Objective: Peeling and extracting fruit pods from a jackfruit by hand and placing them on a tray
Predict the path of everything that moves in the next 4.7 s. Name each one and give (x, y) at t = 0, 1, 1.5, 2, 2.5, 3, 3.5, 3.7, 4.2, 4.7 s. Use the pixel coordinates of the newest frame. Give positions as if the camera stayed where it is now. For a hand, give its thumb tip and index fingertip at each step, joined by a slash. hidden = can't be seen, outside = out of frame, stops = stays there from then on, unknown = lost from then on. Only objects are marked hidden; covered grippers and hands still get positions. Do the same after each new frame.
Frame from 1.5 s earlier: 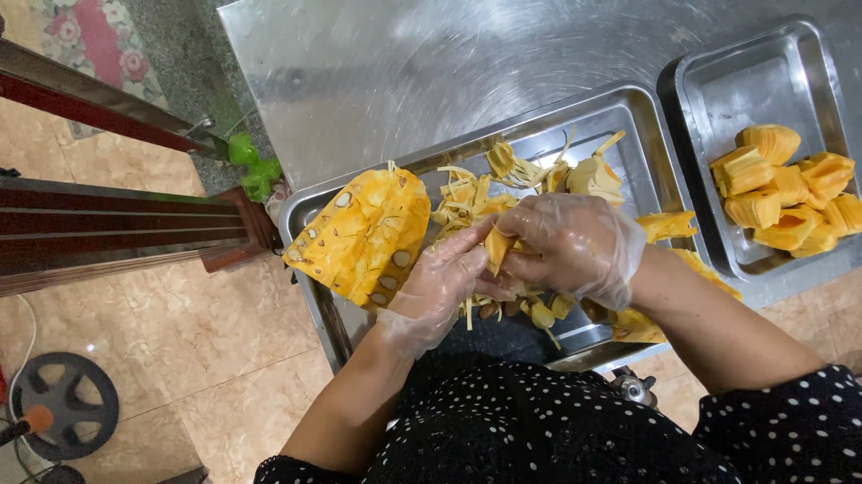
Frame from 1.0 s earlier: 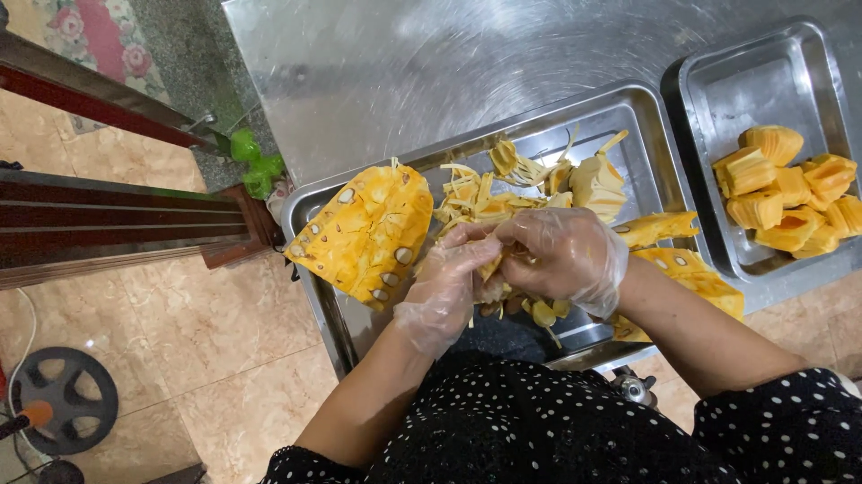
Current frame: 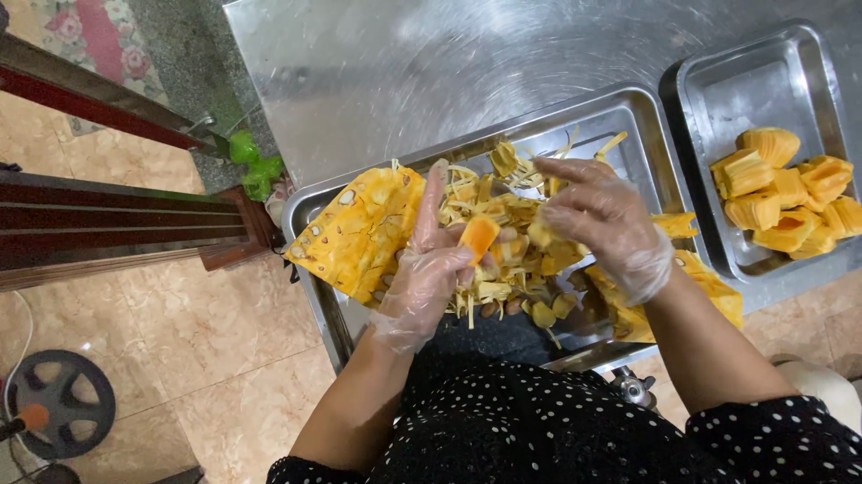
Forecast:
small yellow jackfruit pod: (478, 237) (759, 141) (797, 161) stops
yellow jackfruit pod with pale fibres: hidden hidden hidden (443, 276) (434, 268) (447, 282) (449, 262) (453, 261) (461, 258) (468, 254)
left hand: (468, 251)/(437, 171) (514, 259)/(413, 166) (465, 251)/(408, 184) (404, 255)/(354, 212) (383, 282)/(344, 245) (442, 309)/(402, 254) (441, 252)/(435, 240) (446, 252)/(436, 242) (461, 254)/(440, 236) (466, 247)/(443, 228)
right hand: (542, 218)/(537, 214) (771, 150)/(777, 149) (805, 166)/(810, 168) (553, 222)/(554, 217) (443, 279)/(425, 226) (469, 271)/(463, 255) (480, 277)/(480, 244) (474, 278)/(478, 249) (490, 271)/(488, 247) (498, 262)/(492, 241)

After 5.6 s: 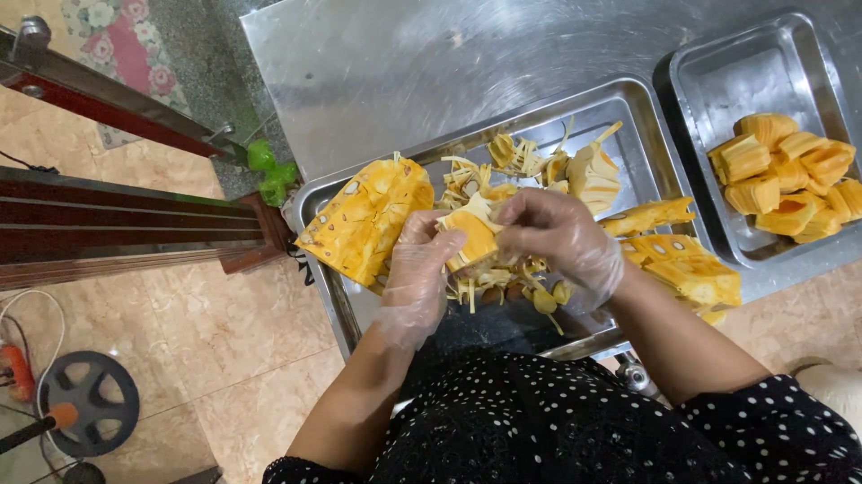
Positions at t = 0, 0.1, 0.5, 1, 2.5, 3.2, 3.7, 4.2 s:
yellow jackfruit pod with pale fibres: (470, 237) (472, 239) (473, 236) (469, 233) (439, 235) (438, 249) (457, 261) (460, 257)
left hand: (468, 235)/(452, 217) (472, 238)/(457, 216) (464, 242)/(462, 211) (472, 240)/(452, 156) (427, 230)/(428, 193) (420, 221)/(437, 217) (466, 250)/(453, 218) (485, 261)/(452, 222)
right hand: (497, 244)/(493, 227) (511, 231)/(503, 220) (500, 195)/(492, 186) (540, 165)/(514, 136) (489, 205)/(494, 184) (507, 228)/(521, 216) (513, 273)/(482, 182) (479, 263)/(479, 239)

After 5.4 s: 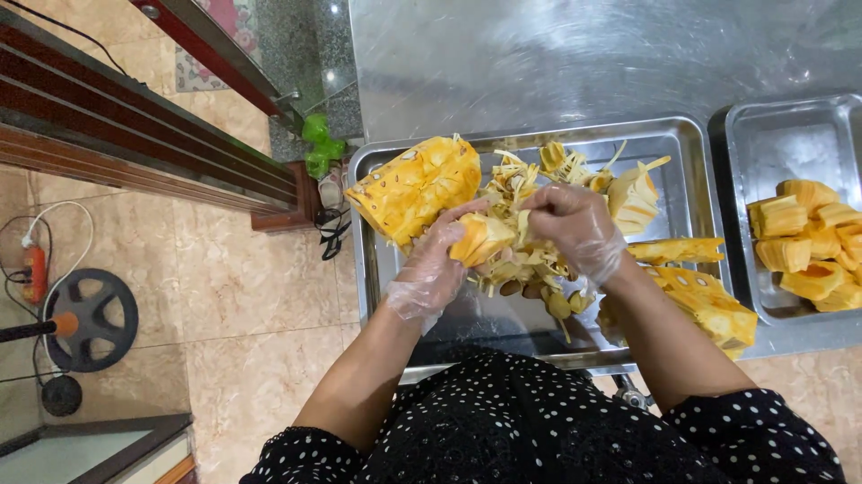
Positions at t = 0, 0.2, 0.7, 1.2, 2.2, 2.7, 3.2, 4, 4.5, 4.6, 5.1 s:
yellow jackfruit pod with pale fibres: (480, 238) (470, 232) (472, 223) (477, 212) (472, 214) (482, 204) (492, 222) (492, 232) stops
left hand: (465, 225)/(484, 196) (454, 212)/(475, 192) (458, 212)/(468, 195) (484, 234)/(466, 188) (468, 224)/(453, 194) (485, 220)/(468, 173) (503, 246)/(482, 179) (515, 239)/(496, 207) (509, 245)/(487, 206) (507, 247)/(483, 209) (504, 233)/(494, 207)
right hand: (529, 218)/(520, 211) (538, 217)/(545, 197) (525, 237)/(527, 237) (493, 232)/(499, 232) (508, 254)/(501, 241) (522, 236)/(521, 224) (521, 228)/(522, 218) (510, 241)/(509, 222) (507, 233)/(510, 223) (507, 233)/(507, 224) (506, 239)/(504, 209)

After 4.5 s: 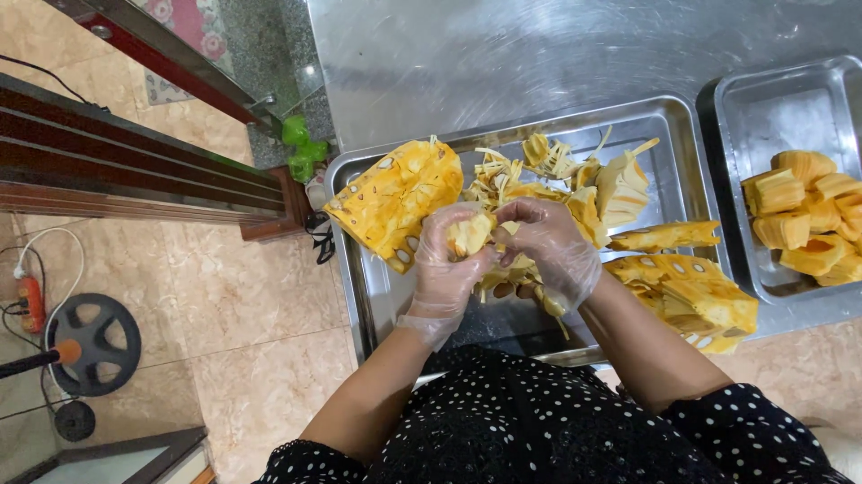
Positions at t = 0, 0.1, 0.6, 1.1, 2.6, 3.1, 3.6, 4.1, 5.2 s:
yellow jackfruit pod with pale fibres: (469, 235) (468, 235) (472, 236) (459, 231) (454, 223) (464, 235) (464, 235) (463, 231) (473, 245)
left hand: (491, 249)/(464, 212) (489, 251)/(461, 215) (486, 237)/(472, 212) (481, 247)/(459, 213) (475, 240)/(453, 198) (475, 245)/(455, 207) (471, 240)/(457, 207) (476, 235)/(457, 203) (478, 240)/(471, 215)
right hand: (489, 235)/(492, 224) (489, 236)/(489, 225) (489, 241)/(485, 209) (488, 238)/(484, 214) (486, 240)/(468, 220) (496, 236)/(487, 238) (494, 235)/(483, 228) (492, 227)/(486, 228) (494, 241)/(494, 250)

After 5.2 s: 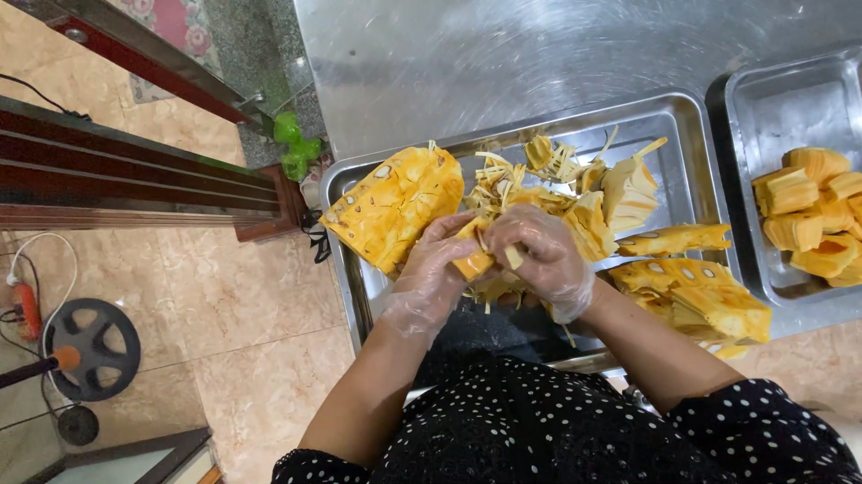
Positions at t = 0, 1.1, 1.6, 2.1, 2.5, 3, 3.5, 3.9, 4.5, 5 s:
yellow jackfruit pod with pale fibres: (473, 250) (477, 250) (483, 276) (482, 251) (484, 258) (485, 258) (483, 256) (485, 254) (482, 243) (431, 213)
left hand: (478, 244)/(470, 216) (471, 267)/(470, 207) (467, 284)/(486, 202) (472, 282)/(455, 180) (479, 293)/(475, 186) (482, 286)/(502, 191) (484, 284)/(505, 196) (486, 274)/(507, 188) (490, 265)/(469, 185) (437, 227)/(422, 187)
right hand: (495, 249)/(495, 256) (520, 234)/(509, 222) (533, 212)/(529, 221) (532, 258)/(516, 230) (511, 271)/(504, 248) (516, 270)/(508, 260) (511, 269)/(503, 260) (514, 258)/(500, 250) (519, 235)/(527, 226) (538, 231)/(544, 222)

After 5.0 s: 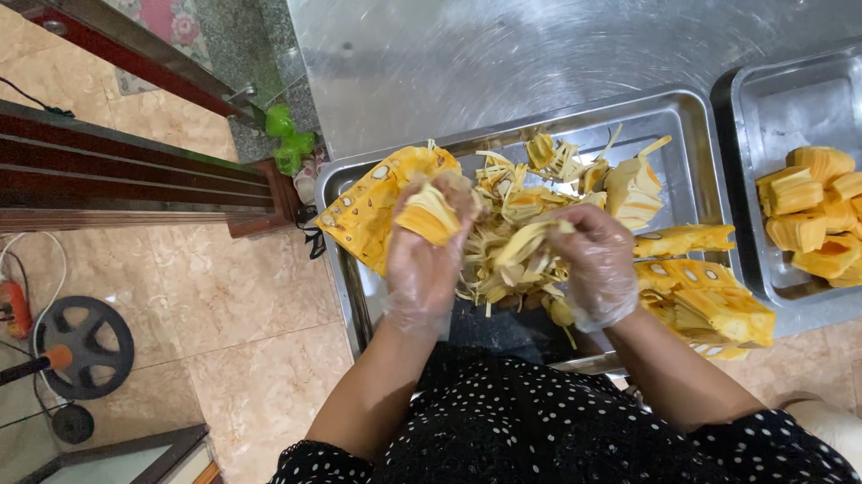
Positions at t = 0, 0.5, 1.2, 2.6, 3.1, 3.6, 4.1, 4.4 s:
yellow jackfruit pod with pale fibres: (430, 215) (461, 226) (465, 230) (500, 271) (481, 272) (486, 275) (460, 258) (493, 262)
left hand: (436, 230)/(420, 189) (461, 244)/(461, 195) (465, 240)/(466, 201) (484, 285)/(510, 192) (472, 289)/(476, 189) (476, 286)/(465, 183) (462, 267)/(442, 167) (494, 274)/(451, 195)
right hand: (540, 232)/(546, 223) (501, 246)/(492, 233) (493, 249)/(496, 243) (547, 207)/(536, 211) (594, 229)/(567, 154) (512, 257)/(512, 237) (538, 247)/(551, 221) (564, 242)/(547, 243)

